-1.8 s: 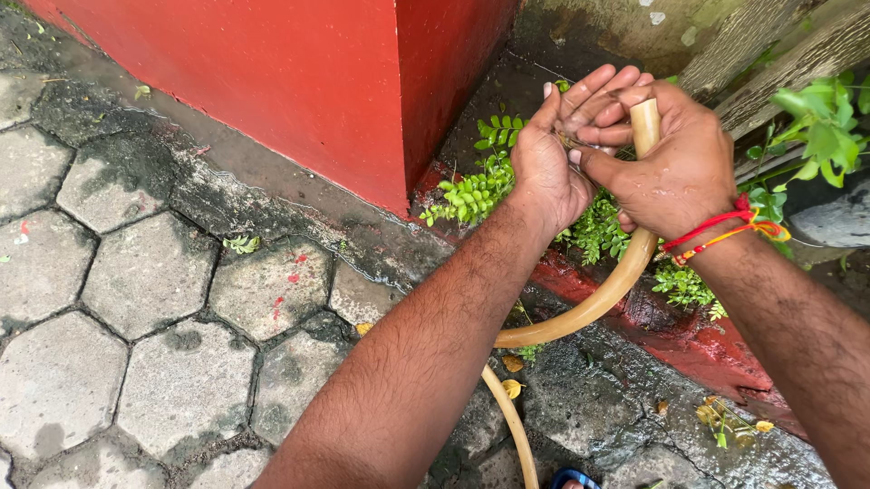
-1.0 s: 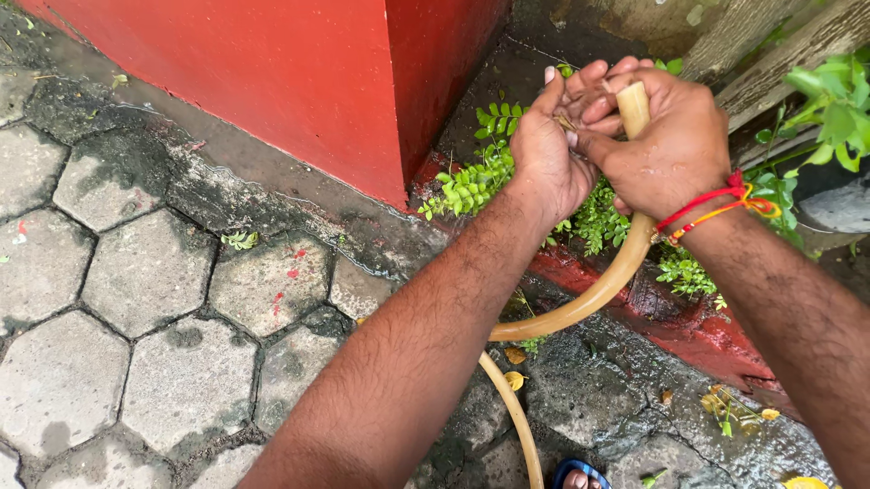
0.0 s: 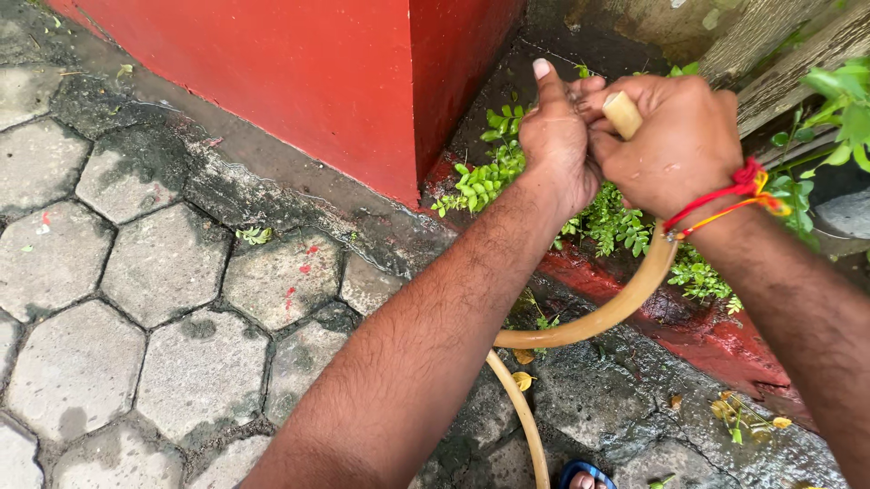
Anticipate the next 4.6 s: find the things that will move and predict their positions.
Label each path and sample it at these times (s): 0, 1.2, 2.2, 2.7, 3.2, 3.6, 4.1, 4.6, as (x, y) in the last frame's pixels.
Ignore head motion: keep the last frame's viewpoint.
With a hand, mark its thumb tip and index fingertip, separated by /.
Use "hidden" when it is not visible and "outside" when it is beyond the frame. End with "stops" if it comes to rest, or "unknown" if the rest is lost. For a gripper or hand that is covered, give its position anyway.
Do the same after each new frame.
tan garden hose: (618, 308) (608, 287) (543, 232) (517, 212) (446, 203) (422, 276) (410, 299) (410, 299)
left hand: (538, 68)/(594, 88) (503, 78)/(546, 113) (537, 21)/(517, 85) (626, 144)/(558, 160) (536, 132)/(485, 153) (501, 115)/(476, 137) (440, 126)/(467, 149) (439, 264)/(465, 261)
right hand: (589, 129)/(586, 114) (608, 100)/(633, 100) (664, 75)/(630, 82) (681, 48)/(654, 53) (575, 86)/(586, 71) (541, 107)/(532, 88) (522, 214)/(505, 151) (503, 321)/(493, 294)

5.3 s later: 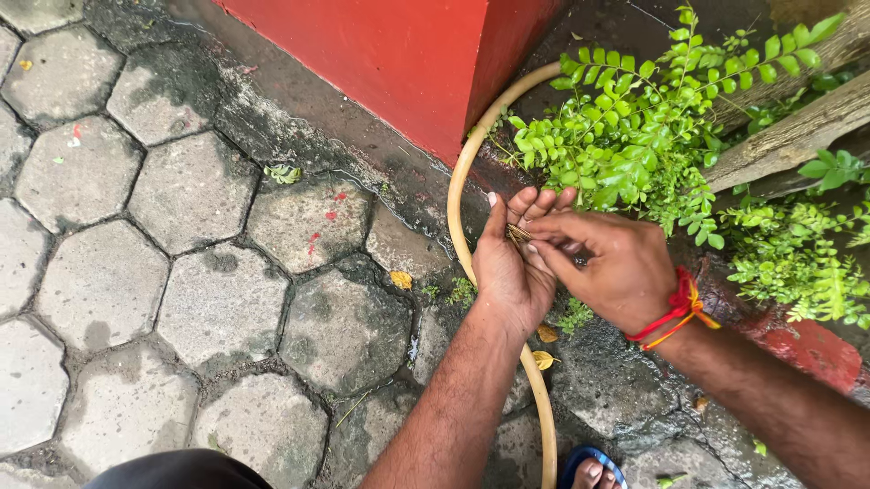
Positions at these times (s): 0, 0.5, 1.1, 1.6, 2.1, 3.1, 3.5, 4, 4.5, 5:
small bunch of thin brown twigs: (518, 235) (513, 240) (493, 242) (491, 242) (493, 247) (524, 232) (529, 237) (535, 243) (544, 248) (547, 256)
left hand: (491, 201)/(531, 198) (474, 203)/(509, 203) (449, 205)/(512, 193) (451, 199)/(523, 172) (464, 202)/(519, 177) (519, 215)/(526, 213) (518, 222)/(532, 225) (529, 227)/(540, 229) (541, 233)/(554, 233) (543, 244)/(555, 241)
right hand: (537, 250)/(531, 224) (533, 235)/(513, 213) (519, 260)/(517, 233) (503, 261)/(499, 234) (503, 260)/(506, 246) (532, 235)/(531, 222) (553, 251)/(534, 230) (558, 258)/(547, 227) (565, 273)/(547, 213) (560, 278)/(544, 228)

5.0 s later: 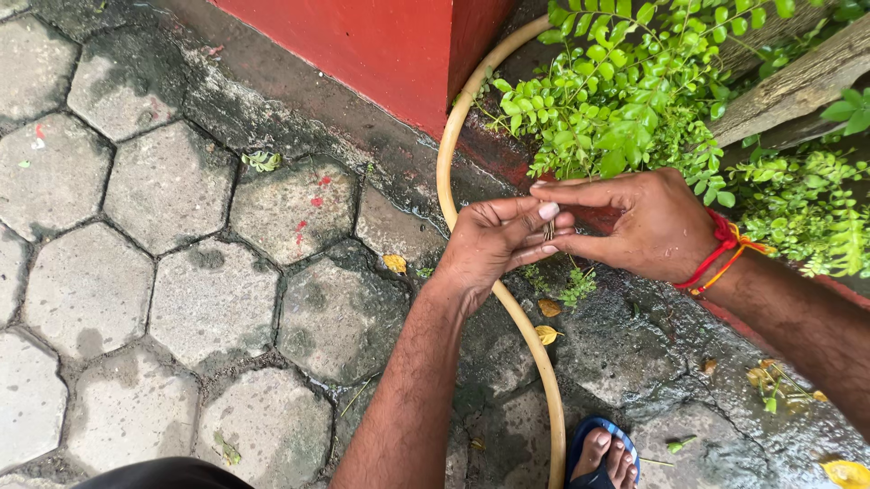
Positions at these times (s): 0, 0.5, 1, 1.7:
small bunch of thin brown twigs: (548, 221) (545, 219) (508, 211) (490, 220)
left hand: (543, 208)/(557, 204) (539, 218)/(554, 212) (504, 204)/(517, 200) (486, 214)/(497, 208)
right hand: (562, 245)/(544, 191) (558, 245)/(538, 185) (577, 261)/(575, 254) (549, 234)/(563, 236)

